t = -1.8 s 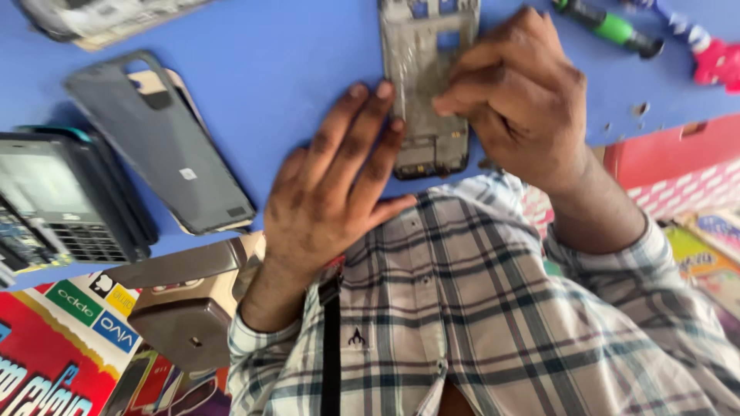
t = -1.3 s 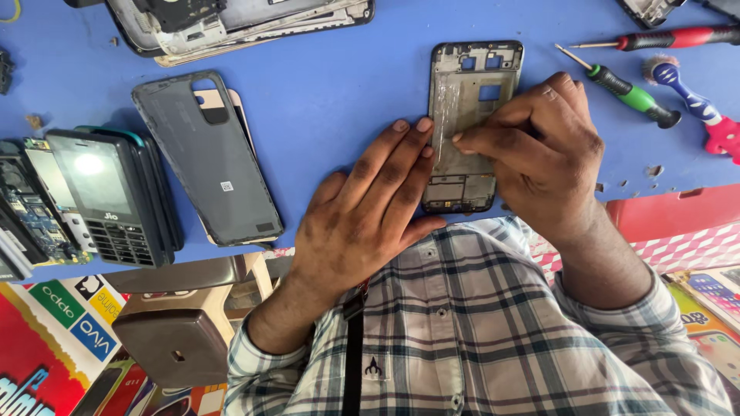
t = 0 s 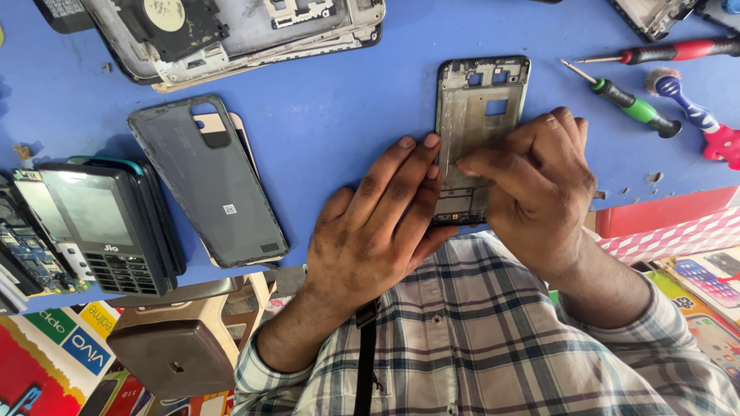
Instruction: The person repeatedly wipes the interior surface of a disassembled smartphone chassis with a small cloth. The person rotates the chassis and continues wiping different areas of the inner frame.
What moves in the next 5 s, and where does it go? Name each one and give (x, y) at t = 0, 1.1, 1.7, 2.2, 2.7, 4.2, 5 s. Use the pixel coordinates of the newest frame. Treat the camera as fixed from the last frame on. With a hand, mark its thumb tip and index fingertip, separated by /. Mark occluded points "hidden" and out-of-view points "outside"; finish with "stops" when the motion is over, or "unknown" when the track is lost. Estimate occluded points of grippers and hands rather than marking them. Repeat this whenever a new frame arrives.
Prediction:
left hand: (458, 223)/(424, 175) (459, 225)/(425, 178) (455, 228)/(427, 175) (455, 229)/(423, 191) stops
right hand: (499, 160)/(469, 155) (497, 160)/(469, 153) (499, 151)/(472, 149) (505, 157)/(474, 153) (501, 160)/(471, 158) (494, 171)/(467, 169) (484, 184)/(456, 179)

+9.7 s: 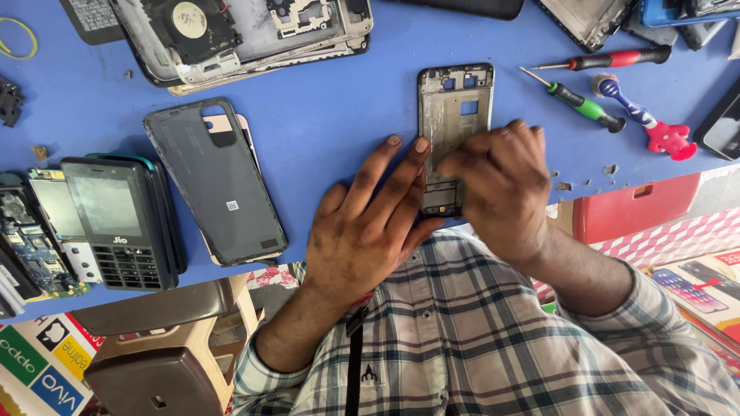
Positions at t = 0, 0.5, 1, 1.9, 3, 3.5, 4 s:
grey smartphone chassis frame: (453, 139) (454, 139) (449, 145) (420, 161) (421, 134) (419, 141) (415, 140)
left hand: (442, 214)/(407, 182) (439, 215)/(410, 181) (448, 242)/(429, 165) (423, 202)/(383, 170) (399, 189)/(362, 131) (404, 194)/(362, 141) (402, 192)/(365, 141)
right hand: (468, 166)/(447, 167) (481, 170)/(459, 170) (519, 182)/(517, 189) (555, 193)/(552, 200) (573, 119)/(578, 122) (513, 129)/(514, 137) (481, 144)/(464, 134)

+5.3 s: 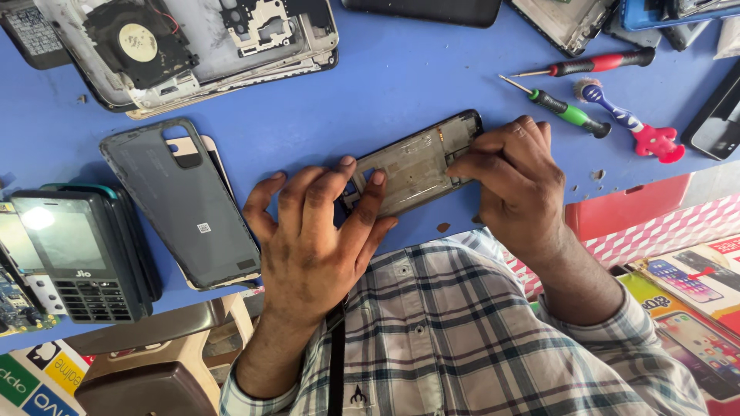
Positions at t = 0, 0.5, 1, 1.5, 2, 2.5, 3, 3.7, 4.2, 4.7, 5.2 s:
right hand: (482, 167)/(457, 167) (483, 167)/(459, 164) (484, 171)/(465, 166) (478, 174)/(459, 171) (477, 172)/(459, 172) (473, 169)/(454, 172) (474, 172)/(452, 174) (477, 167)/(456, 166) (477, 169)/(457, 169) (470, 182)/(454, 176) (475, 173)/(455, 173)

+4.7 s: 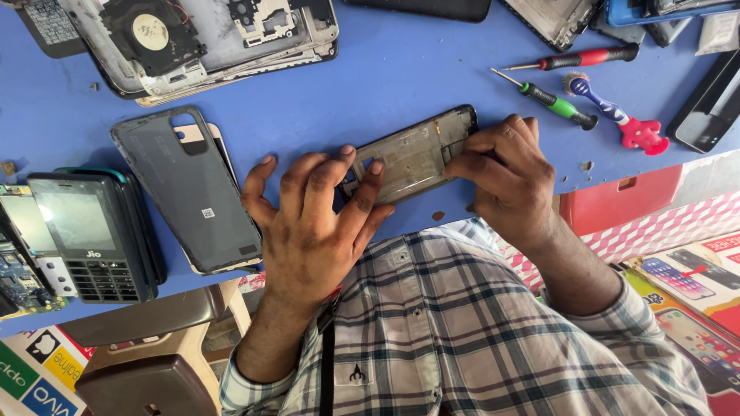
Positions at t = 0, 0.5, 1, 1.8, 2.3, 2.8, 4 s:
grey smartphone chassis frame: (407, 162) (405, 159) (403, 158) (403, 157) (395, 164) (381, 156) (408, 139)
left hand: (392, 209)/(377, 167) (392, 206)/(375, 167) (392, 202)/(373, 165) (393, 201)/(373, 165) (391, 206)/(378, 170) (368, 201)/(355, 169) (391, 190)/(372, 146)
right hand: (465, 173)/(450, 166) (470, 164)/(450, 163) (470, 170)/(454, 163) (470, 167)/(452, 164) (462, 181)/(453, 170) (459, 179)/(451, 169) (481, 143)/(461, 140)

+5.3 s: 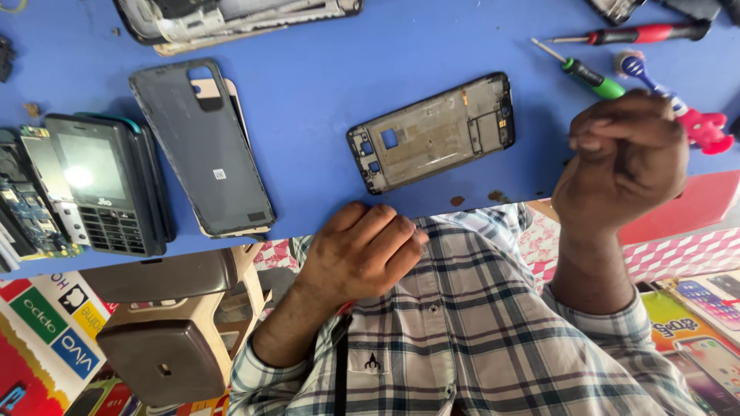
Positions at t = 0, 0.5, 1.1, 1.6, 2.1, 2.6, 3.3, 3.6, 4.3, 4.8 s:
grey smartphone chassis frame: (431, 133) (431, 133) (434, 130) (433, 119) (452, 132) (404, 125) (404, 127) (404, 126) (411, 116) (411, 116)
left hand: (423, 229)/(401, 241) (419, 226)/(414, 215) (407, 186)/(373, 132) (412, 178)/(366, 127) (420, 214)/(404, 168) (429, 209)/(382, 199) (420, 214)/(387, 130) (423, 207)/(385, 130) (422, 200)/(382, 134) (422, 211)/(387, 133)
right hand: (591, 126)/(605, 125) (590, 126)/(607, 116) (494, 135)/(489, 130) (492, 137)/(475, 122) (529, 114)/(526, 117) (540, 121)/(527, 123) (459, 109)/(444, 103) (460, 110)/(432, 94) (446, 98)/(437, 94) (466, 99)/(453, 99)

